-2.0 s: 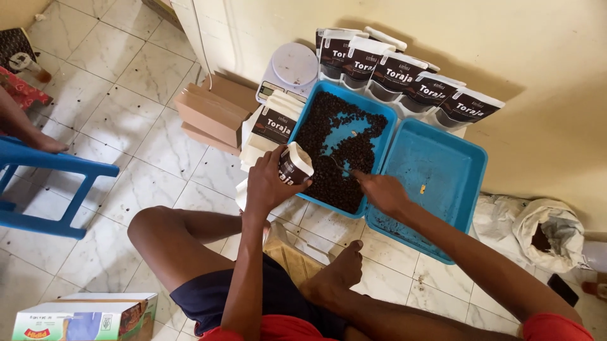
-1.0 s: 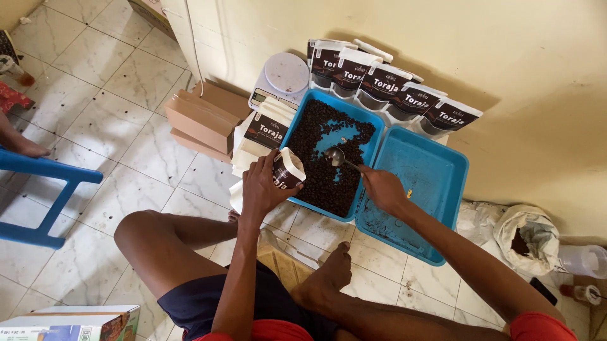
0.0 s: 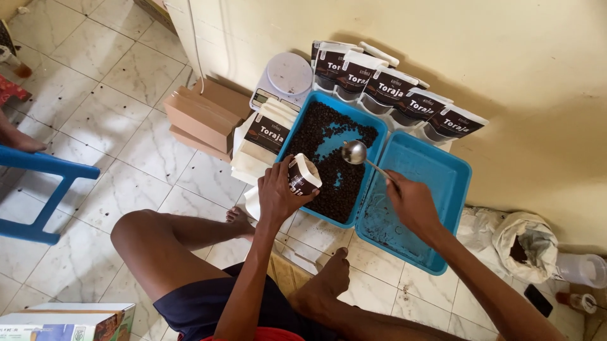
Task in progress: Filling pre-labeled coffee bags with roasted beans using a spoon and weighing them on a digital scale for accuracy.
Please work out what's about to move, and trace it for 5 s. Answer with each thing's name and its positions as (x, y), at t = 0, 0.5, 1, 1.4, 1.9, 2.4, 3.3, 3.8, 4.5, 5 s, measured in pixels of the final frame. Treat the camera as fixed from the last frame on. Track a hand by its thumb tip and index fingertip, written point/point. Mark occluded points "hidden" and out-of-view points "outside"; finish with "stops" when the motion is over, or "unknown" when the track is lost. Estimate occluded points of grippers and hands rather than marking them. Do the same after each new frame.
open Toraja coffee pouch: (303, 177) (299, 177) (287, 177) (290, 178) (293, 178) (296, 179) (296, 176) (295, 178) stops
metal spoon: (371, 164) (358, 173) (360, 171) (347, 179) (355, 177) (362, 173) (354, 183) (349, 184) (348, 191) (370, 172)
left hand: (316, 193)/(290, 155) (310, 195)/(287, 155) (299, 196)/(278, 158) (302, 196)/(281, 158) (303, 199)/(284, 158) (307, 198)/(287, 158) (306, 195)/(284, 156) (306, 197)/(285, 156) stops
right hand: (386, 181)/(381, 173) (382, 196)/(372, 180) (379, 191)/(371, 175) (364, 197)/(358, 184) (369, 190)/(366, 181) (381, 182)/(375, 177) (383, 205)/(369, 189) (373, 206)/(360, 189) (366, 201)/(360, 194) (386, 184)/(380, 177)

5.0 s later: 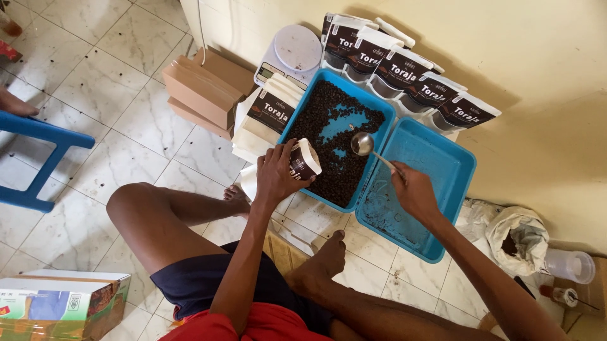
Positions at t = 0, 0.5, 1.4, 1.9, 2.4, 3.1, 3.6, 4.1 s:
open Toraja coffee pouch: (303, 161) (302, 159) (302, 157) (304, 161) (306, 161) (291, 152) (248, 80) (278, 32)
metal spoon: (377, 156) (362, 161) (348, 169) (358, 171) (358, 157) (378, 160) (362, 164) (373, 174)
left hand: (311, 181)/(294, 139) (310, 180)/(293, 137) (309, 182)/(293, 137) (313, 180)/(294, 140) (315, 181)/(297, 140) (303, 171)/(282, 128) (276, 102)/(232, 28) (348, 77)/outside
right hand: (394, 169)/(387, 161) (381, 185)/(375, 168) (366, 194)/(362, 181) (379, 180)/(372, 177) (372, 175)/(367, 178) (401, 175)/(396, 161) (375, 175)/(372, 169) (316, 163)/(308, 157)

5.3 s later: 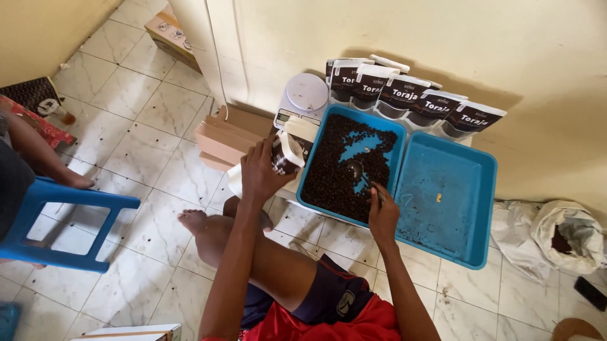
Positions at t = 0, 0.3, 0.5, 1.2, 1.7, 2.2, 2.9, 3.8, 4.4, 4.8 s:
open Toraja coffee pouch: (286, 154) (296, 145) (302, 132) (309, 158) (313, 160) (315, 159) (311, 158) (318, 163) stops
metal spoon: (365, 179) (366, 177) (372, 172) (368, 173) (372, 174) (360, 161) (374, 180) (377, 178) (378, 167) (376, 186)
left hand: (296, 177)/(276, 138) (307, 161)/(287, 121) (311, 153)/(289, 117) (315, 175)/(302, 136) (318, 177)/(305, 139) (319, 180)/(308, 139) (316, 173)/(304, 137) (321, 180)/(311, 143) stops
right hand: (375, 190)/(372, 183) (377, 186)/(374, 177) (385, 182)/(380, 175) (381, 186)/(377, 178) (395, 184)/(389, 180) (382, 178)/(375, 167) (379, 185)/(379, 179) (402, 186)/(394, 181) (389, 178)/(386, 169) (380, 186)/(380, 181)

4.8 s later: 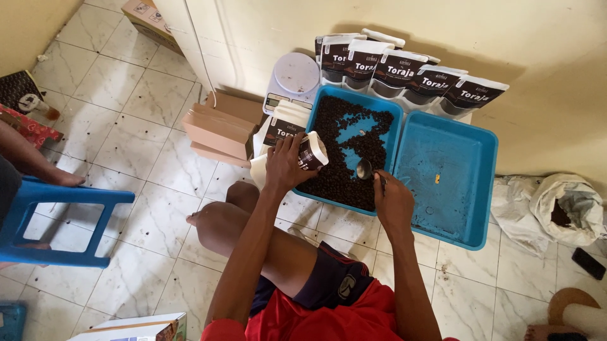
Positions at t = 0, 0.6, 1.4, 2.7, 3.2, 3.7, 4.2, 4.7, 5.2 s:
metal spoon: (373, 174) (370, 171) (366, 156) (371, 164) (381, 160) (368, 168) (362, 169) (374, 173) (366, 160)
right hand: (377, 175)/(376, 170) (390, 173)/(382, 170) (389, 165)/(381, 156) (392, 173)/(383, 166) (389, 170)/(386, 161) (372, 173)/(370, 166) (372, 174)/(367, 168) (399, 178)/(391, 175) (388, 169)/(380, 159)

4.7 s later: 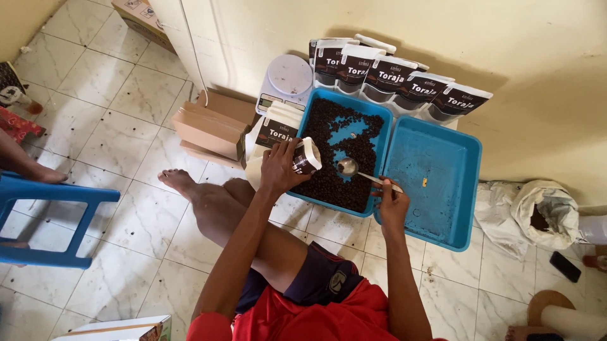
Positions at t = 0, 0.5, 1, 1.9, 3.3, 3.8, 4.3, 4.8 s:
metal spoon: (366, 176) (360, 163) (365, 181) (359, 175) (366, 178) (351, 176) (361, 177) (360, 163)
right hand: (390, 182)/(383, 179) (380, 173)/(372, 163) (369, 183)/(369, 178) (378, 181)/(372, 176) (369, 182)/(369, 175) (365, 181)/(360, 175) (383, 182)/(377, 178) (378, 174)/(371, 164)

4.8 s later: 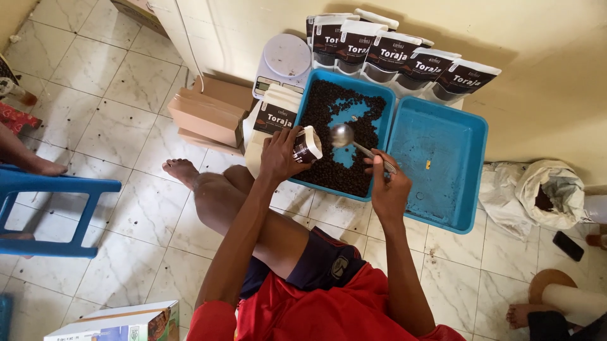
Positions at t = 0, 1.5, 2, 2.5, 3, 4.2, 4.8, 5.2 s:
metal spoon: (361, 149) (362, 162) (377, 154) (365, 163) (355, 162) (355, 146) (361, 165) (352, 159)
right hand: (380, 159)/(373, 149) (382, 168)/(375, 163) (387, 162)/(383, 154) (375, 169)/(373, 160) (365, 168)/(361, 160) (375, 157)/(368, 146) (366, 168)/(366, 161) (368, 166)/(362, 160)

